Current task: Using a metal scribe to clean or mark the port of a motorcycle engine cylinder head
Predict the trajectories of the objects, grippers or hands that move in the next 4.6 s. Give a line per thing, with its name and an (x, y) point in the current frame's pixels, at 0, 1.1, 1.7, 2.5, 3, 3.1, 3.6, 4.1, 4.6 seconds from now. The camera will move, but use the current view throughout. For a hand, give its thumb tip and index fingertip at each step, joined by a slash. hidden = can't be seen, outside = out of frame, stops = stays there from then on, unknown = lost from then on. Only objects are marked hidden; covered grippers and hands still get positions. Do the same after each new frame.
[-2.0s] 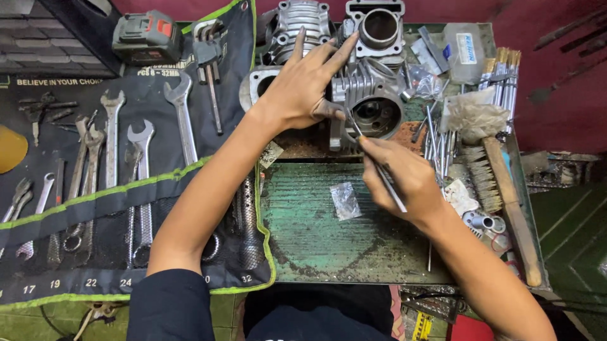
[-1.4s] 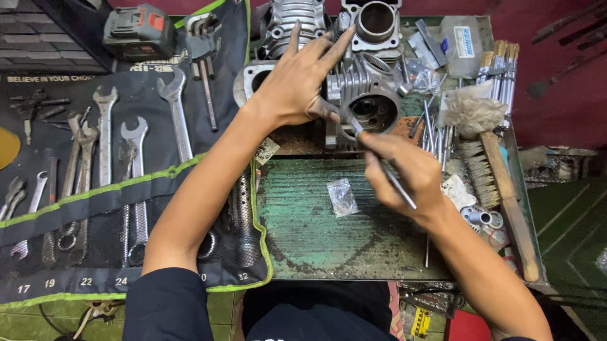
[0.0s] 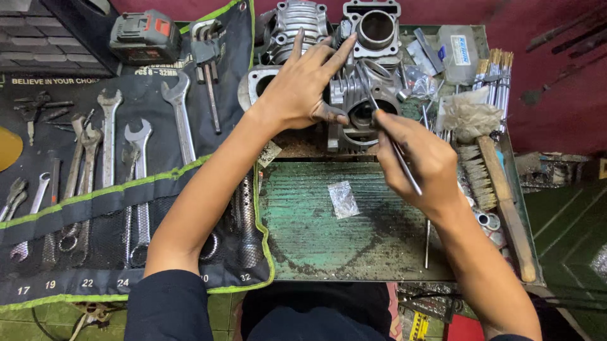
finned aluminium cylinder head: (364, 108) (364, 107) (364, 108) (364, 110) (360, 117) (361, 119) (361, 123) stops
thin silver-handled brush-like scribe: (389, 133) (400, 158) (418, 147) (442, 134) (458, 152) (458, 150) (441, 158) (456, 152) (450, 127)
left hand: (348, 125)/(353, 37) (352, 124)/(353, 36) (353, 125)/(354, 37) (350, 128)/(357, 40) (339, 162)/(355, 69) (343, 167)/(355, 71) (334, 171)/(349, 70) (334, 174)/(349, 70) (328, 175)/(349, 73)
right hand: (382, 139)/(380, 115) (386, 158)/(379, 142) (404, 140)/(397, 122) (427, 123)/(422, 106) (443, 140)/(427, 139) (444, 139)/(427, 130) (424, 148)/(409, 141) (439, 141)/(425, 145) (437, 117)/(436, 104)

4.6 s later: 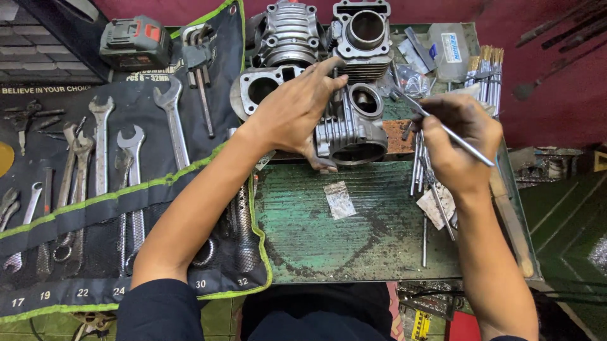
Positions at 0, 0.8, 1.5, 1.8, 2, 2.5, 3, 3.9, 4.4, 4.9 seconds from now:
thin silver-handled brush-like scribe: (443, 127) (428, 132) (425, 128) (424, 124) (427, 128) (425, 134) (411, 130) (420, 129) (413, 135) (404, 153)
left hand: (323, 178)/(341, 75) (327, 180)/(343, 79) (321, 182)/(345, 80) (320, 184)/(346, 79) (322, 185)/(347, 81) (332, 177)/(349, 84) (308, 188)/(343, 92) (308, 189)/(344, 94) (311, 191)/(346, 96) (314, 191)/(344, 95)
right hand: (429, 117)/(428, 104) (414, 122)/(411, 113) (412, 121)/(408, 118) (411, 117)/(408, 115) (410, 117)/(406, 114) (408, 121)/(408, 121) (394, 120)/(390, 117) (404, 115)/(396, 115) (396, 125)/(392, 122) (392, 141)/(388, 141)

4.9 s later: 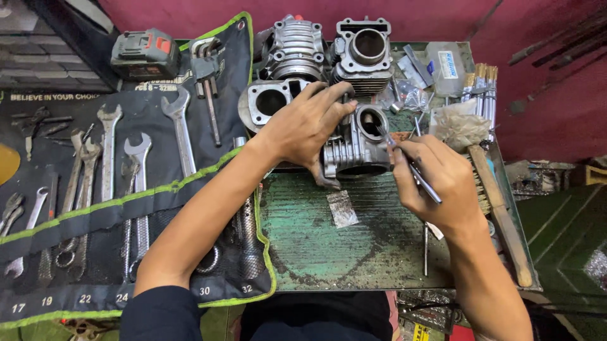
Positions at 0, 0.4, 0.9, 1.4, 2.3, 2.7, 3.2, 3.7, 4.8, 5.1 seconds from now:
finned aluminium cylinder head: (356, 143) (356, 141) (356, 147) (359, 145) (377, 120) (370, 123) (372, 123) (367, 122) stops
thin silver-handled brush-like scribe: (409, 164) (447, 171) (450, 160) (452, 153) (476, 144) (466, 128) (454, 122) (419, 154) (444, 135) (431, 138)
left hand: (319, 200)/(350, 108) (352, 198)/(357, 105) (371, 189)/(379, 106) (380, 166)/(377, 111) (371, 148)/(384, 77) (377, 146)/(374, 78) (379, 143)/(372, 88) (358, 178)/(368, 78) (351, 164)/(346, 80) (350, 163)/(346, 80)
right hand: (397, 152)/(393, 152) (436, 148)/(432, 148) (442, 135)/(435, 137) (448, 132)/(442, 136) (469, 129)/(474, 117) (443, 119)/(453, 107) (431, 118)/(428, 112) (402, 153)/(396, 145) (419, 129)/(413, 123) (408, 131)/(401, 124)

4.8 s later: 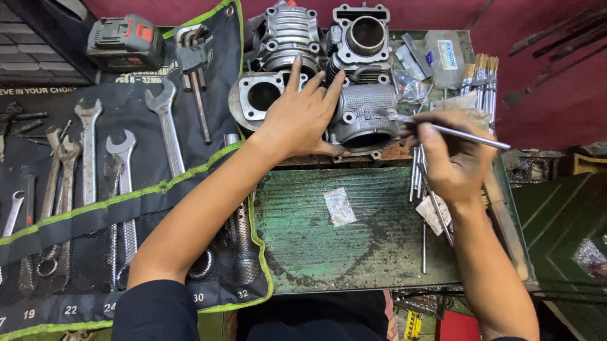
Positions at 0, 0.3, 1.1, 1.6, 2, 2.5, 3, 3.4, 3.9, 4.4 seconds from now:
thin silver-handled brush-like scribe: (449, 132) (435, 136) (426, 130) (419, 138) (432, 136) (422, 134) (428, 143) (424, 147) (429, 137) (439, 126)
left hand: (348, 160)/(342, 71) (347, 159)/(342, 71) (343, 160)/(342, 72) (346, 160)/(342, 71) (342, 159)/(340, 71) (342, 159)/(340, 70) (342, 160)/(341, 72) (336, 157)/(341, 71) stops
right hand: (422, 126)/(415, 119) (410, 128)/(403, 120) (412, 126)/(405, 119) (403, 132)/(395, 128) (414, 126)/(406, 122) (407, 130)/(398, 123) (407, 134)/(400, 127) (407, 139)/(396, 133) (409, 130)/(398, 124) (417, 123)/(410, 127)

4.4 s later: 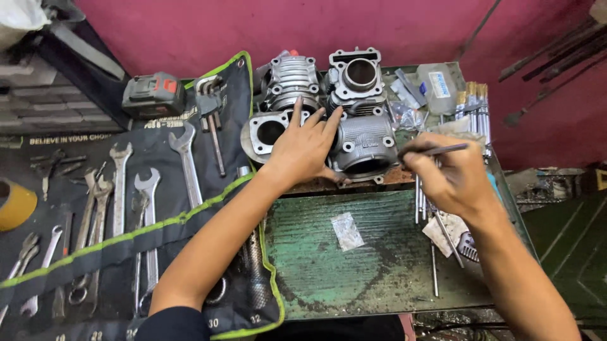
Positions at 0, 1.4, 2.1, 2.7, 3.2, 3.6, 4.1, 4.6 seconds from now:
thin silver-handled brush-like scribe: (427, 152) (441, 129) (433, 130) (409, 163) (404, 156) (406, 159) (411, 159) (428, 148)
right hand: (407, 151)/(401, 155) (416, 130)/(409, 133) (418, 128)/(414, 134) (395, 159)/(387, 160) (391, 152)/(383, 153) (393, 155)/(385, 156) (392, 155)/(383, 156) (410, 143)/(405, 149)

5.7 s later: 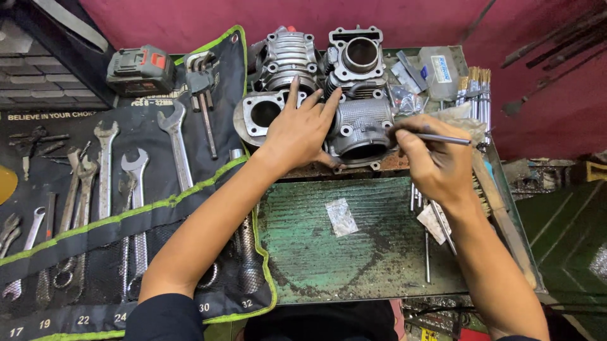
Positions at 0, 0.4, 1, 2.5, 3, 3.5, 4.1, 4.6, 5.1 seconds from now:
thin silver-handled brush-like scribe: (422, 136) (413, 134) (415, 132) (422, 132) (405, 135) stops

